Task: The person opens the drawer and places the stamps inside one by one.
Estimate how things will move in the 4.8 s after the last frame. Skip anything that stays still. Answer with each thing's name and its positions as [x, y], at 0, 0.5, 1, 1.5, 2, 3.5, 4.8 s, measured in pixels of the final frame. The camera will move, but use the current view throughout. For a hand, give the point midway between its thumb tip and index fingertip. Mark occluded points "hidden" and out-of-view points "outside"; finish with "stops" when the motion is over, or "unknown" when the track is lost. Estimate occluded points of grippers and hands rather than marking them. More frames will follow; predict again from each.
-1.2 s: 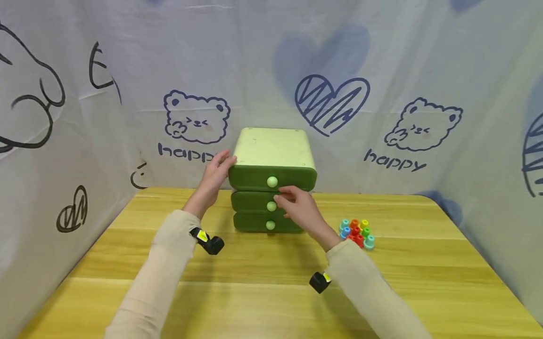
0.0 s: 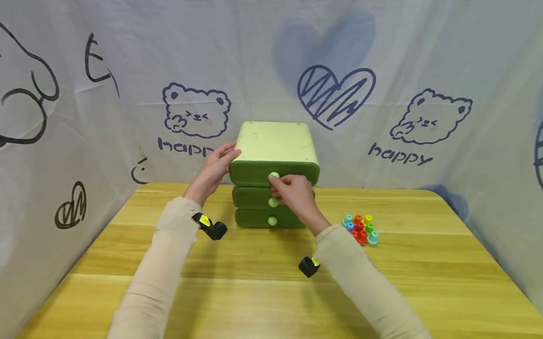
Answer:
green drawer with round knob: [274, 172] [274, 174] [274, 180] [274, 187] [274, 194] [275, 213] [273, 231]
right hand: [268, 181] [268, 183] [270, 193] [270, 199] [272, 207] [272, 224] [279, 248]

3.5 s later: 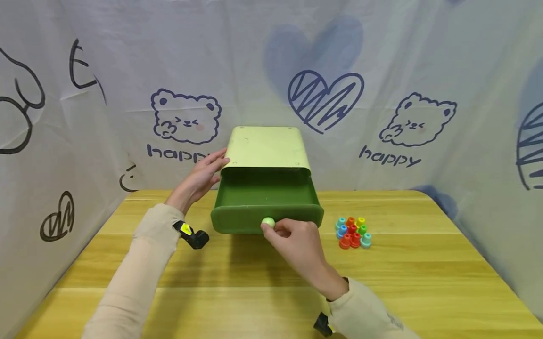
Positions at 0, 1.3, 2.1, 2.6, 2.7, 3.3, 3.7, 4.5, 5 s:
green drawer with round knob: [267, 218] [266, 236] stops
teal stamp: [366, 240] [366, 240] [366, 240] [366, 240] [366, 240] [366, 240] [367, 240] [365, 220] [352, 206]
right hand: [264, 229] [272, 253] [345, 233] [361, 230] [362, 230] [359, 234] [360, 235] [357, 217] [346, 206]

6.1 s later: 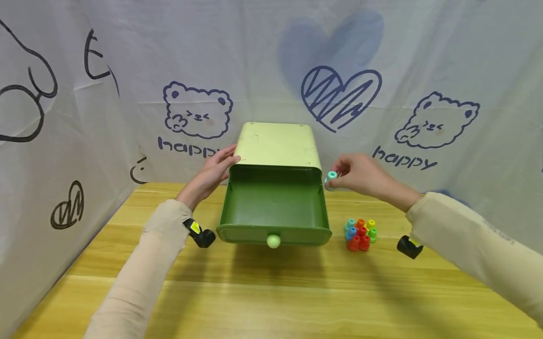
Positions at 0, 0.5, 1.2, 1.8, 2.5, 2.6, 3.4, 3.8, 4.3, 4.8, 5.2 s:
teal stamp: [331, 180] [304, 184] [272, 197] [256, 203] [253, 206] stops
right hand: [326, 182] [301, 187] [269, 198] [256, 201] [255, 200] [256, 196] [308, 184] [340, 194] [360, 208] [362, 224] [361, 232]

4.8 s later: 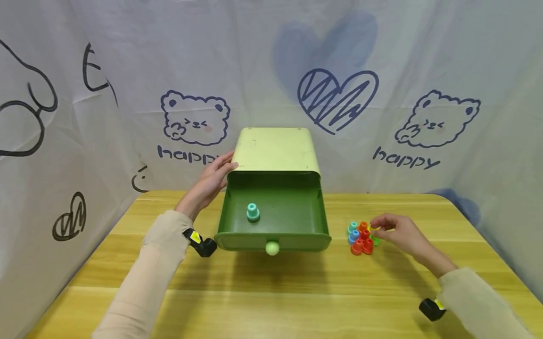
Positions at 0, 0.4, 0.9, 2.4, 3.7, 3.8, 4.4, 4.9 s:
red stamp: [367, 247] [367, 247] [367, 247] [374, 243] [366, 225] [364, 223] [355, 216] [346, 202]
right hand: [364, 227] [364, 235] [361, 239] [367, 237] [356, 220] [355, 219] [349, 213] [339, 201]

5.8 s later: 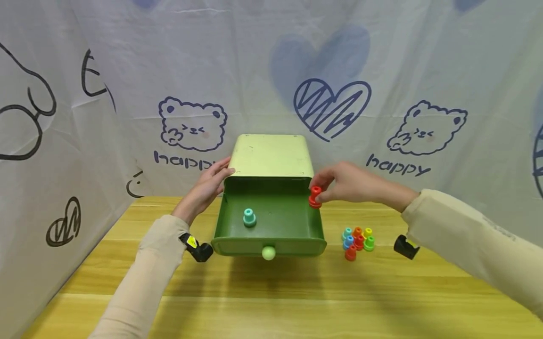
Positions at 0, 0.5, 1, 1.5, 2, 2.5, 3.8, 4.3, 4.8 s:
red stamp: [316, 197] [299, 193] [282, 205] [273, 214] [270, 215] [267, 220] stops
right hand: [311, 196] [294, 191] [279, 203] [272, 211] [268, 212] [268, 210] [324, 202] [343, 208] [345, 229]

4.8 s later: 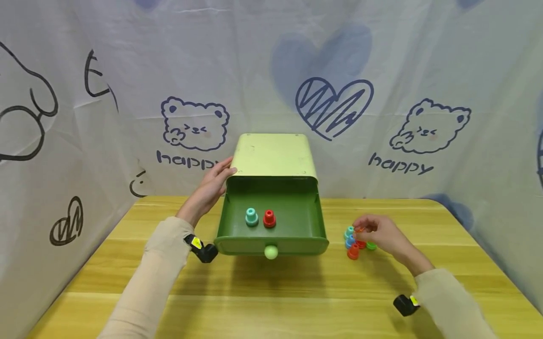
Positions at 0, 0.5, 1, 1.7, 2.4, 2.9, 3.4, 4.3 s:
orange-red stamp: [353, 252] [353, 252] [353, 252] [352, 254] [350, 247] [346, 236] [344, 224] [343, 211]
right hand: [347, 228] [348, 239] [347, 245] [344, 251] [341, 243] [339, 231] [337, 219] [334, 206]

